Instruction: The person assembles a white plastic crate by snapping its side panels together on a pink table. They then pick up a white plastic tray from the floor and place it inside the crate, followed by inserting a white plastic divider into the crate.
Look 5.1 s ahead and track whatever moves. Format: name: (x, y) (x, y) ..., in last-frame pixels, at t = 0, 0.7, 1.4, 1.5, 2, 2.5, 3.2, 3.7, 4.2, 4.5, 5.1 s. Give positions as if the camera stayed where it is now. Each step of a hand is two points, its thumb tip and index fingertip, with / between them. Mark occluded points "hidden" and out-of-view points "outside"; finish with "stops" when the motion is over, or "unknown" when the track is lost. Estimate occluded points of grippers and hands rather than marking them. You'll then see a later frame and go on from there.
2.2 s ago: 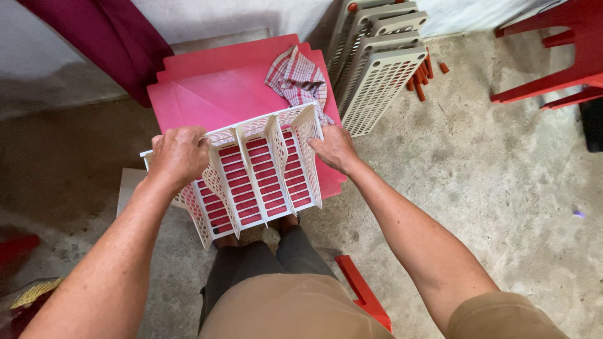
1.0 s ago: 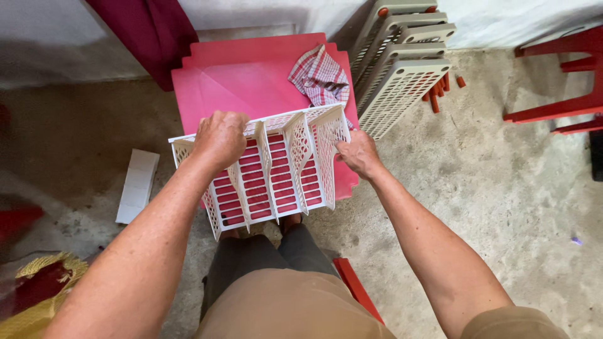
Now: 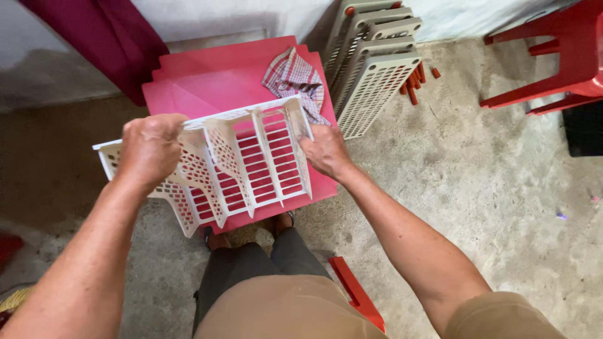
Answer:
white slotted plastic crate: (219, 164) (222, 168) (221, 182) (220, 181) (217, 151) (223, 132) (214, 152) (187, 161) (185, 120) (216, 164) (244, 178)
left hand: (164, 127)/(189, 127) (164, 140)/(185, 128) (162, 139)/(183, 135) (162, 143)/(183, 137) (177, 101)/(182, 123) (184, 111)/(200, 112) (257, 214)/(255, 197) (280, 143)/(275, 133) (216, 227)/(211, 178) (198, 258)/(204, 214) (182, 253)/(167, 239)
right hand: (302, 136)/(306, 147) (297, 137)/(303, 145) (294, 147)/(303, 157) (295, 146)/(302, 156) (308, 135)/(311, 140) (313, 145)/(312, 142) (315, 161)/(305, 160) (286, 181)/(296, 148) (331, 158)/(339, 135) (340, 143)/(317, 152) (327, 164)/(317, 164)

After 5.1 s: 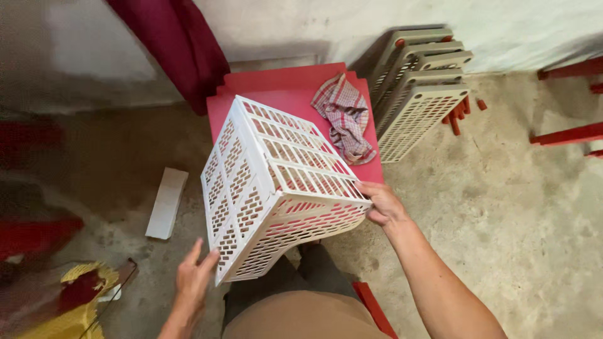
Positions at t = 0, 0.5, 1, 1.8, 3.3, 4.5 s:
white slotted plastic crate: (278, 188) (261, 179) (258, 179) (257, 183) (253, 184) (250, 183)
left hand: (216, 249)/(204, 235) (255, 211)/(239, 179) (261, 224)/(238, 189) (272, 244)/(250, 205) (253, 226)/(251, 206) (243, 220)/(238, 198)
right hand: (357, 184)/(347, 183) (348, 189)/(335, 188) (340, 198)/(331, 194) (340, 207)/(333, 205) (337, 210)/(331, 210) (334, 207)/(328, 206)

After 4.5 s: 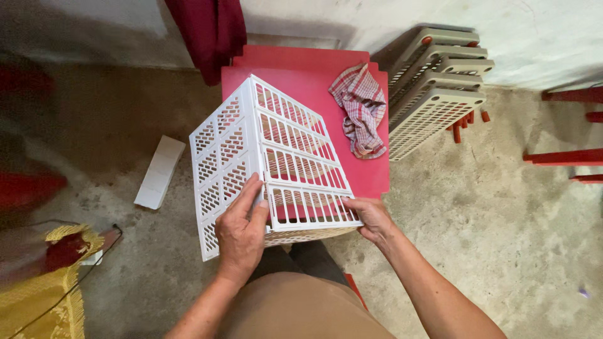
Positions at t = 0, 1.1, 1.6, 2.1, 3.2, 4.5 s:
left hand: (262, 202)/(258, 179) (253, 182)/(249, 185) (249, 185)/(251, 189) (251, 189)/(250, 191) (258, 195)/(256, 198) (209, 189)/(214, 194)
right hand: (345, 199)/(338, 198) (343, 197)/(337, 196) (341, 198)/(341, 181) (340, 201)/(343, 181) (277, 188)/(280, 185) (286, 191)/(282, 187)

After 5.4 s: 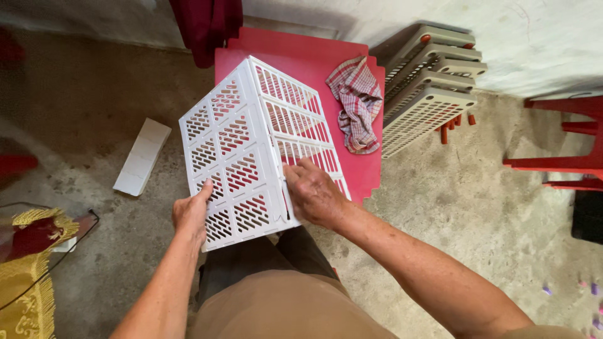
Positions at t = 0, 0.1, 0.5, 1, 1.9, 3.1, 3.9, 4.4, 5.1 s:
white slotted plastic crate: (259, 153) (259, 152) (260, 155) (258, 157) (256, 159) (256, 158) (274, 155) (283, 146) (280, 141)
left hand: (209, 181)/(213, 190) (208, 180)/(215, 188) (208, 184)/(216, 190) (211, 188)/(213, 187) (214, 191)/(211, 183) (215, 188)/(211, 181) (229, 182)/(225, 173) (260, 182)/(229, 165) (306, 184)/(274, 154)
right hand: (289, 191)/(284, 179) (290, 190)/(287, 182) (288, 192)/(288, 186) (289, 177)/(288, 178) (301, 170)/(298, 171) (301, 182)/(296, 177) (300, 175)/(293, 172) (308, 166)/(304, 162) (305, 171)/(308, 173)

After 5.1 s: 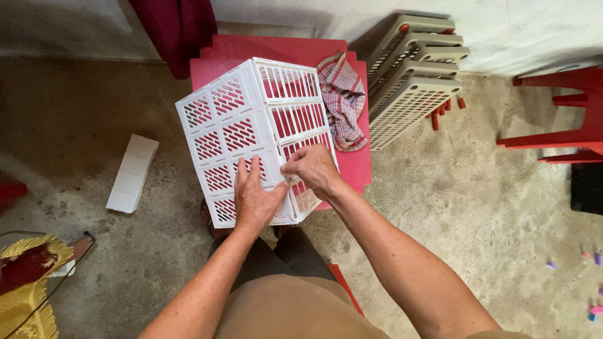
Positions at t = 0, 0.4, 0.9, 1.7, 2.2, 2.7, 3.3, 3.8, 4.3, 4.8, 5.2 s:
right hand: (285, 171)/(288, 172) (284, 169)/(286, 167) (287, 170)/(286, 167) (287, 172)/(287, 170) (293, 195)/(295, 192) (295, 191)/(294, 183) (286, 173)/(289, 153) (276, 176)/(272, 152) (279, 177)/(278, 171) (281, 176)/(280, 171) (275, 175)/(275, 168)

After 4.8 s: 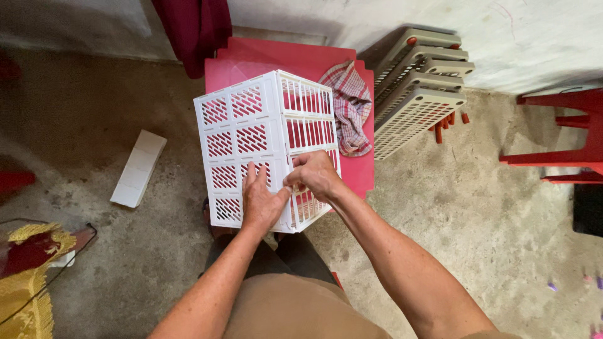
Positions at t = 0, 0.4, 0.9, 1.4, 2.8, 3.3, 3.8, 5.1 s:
left hand: (289, 190)/(263, 166) (289, 184)/(263, 166) (286, 188)/(263, 164) (289, 189)/(253, 161) (293, 188)/(250, 160) (293, 186)/(251, 159) (259, 172)/(229, 160) (230, 159)/(226, 153)
right hand: (290, 182)/(290, 177) (285, 180)/(285, 174) (295, 174)/(289, 163) (297, 178)/(292, 173) (298, 181)/(297, 175) (297, 181)/(295, 178) (298, 179)/(300, 170) (301, 161)/(298, 163)

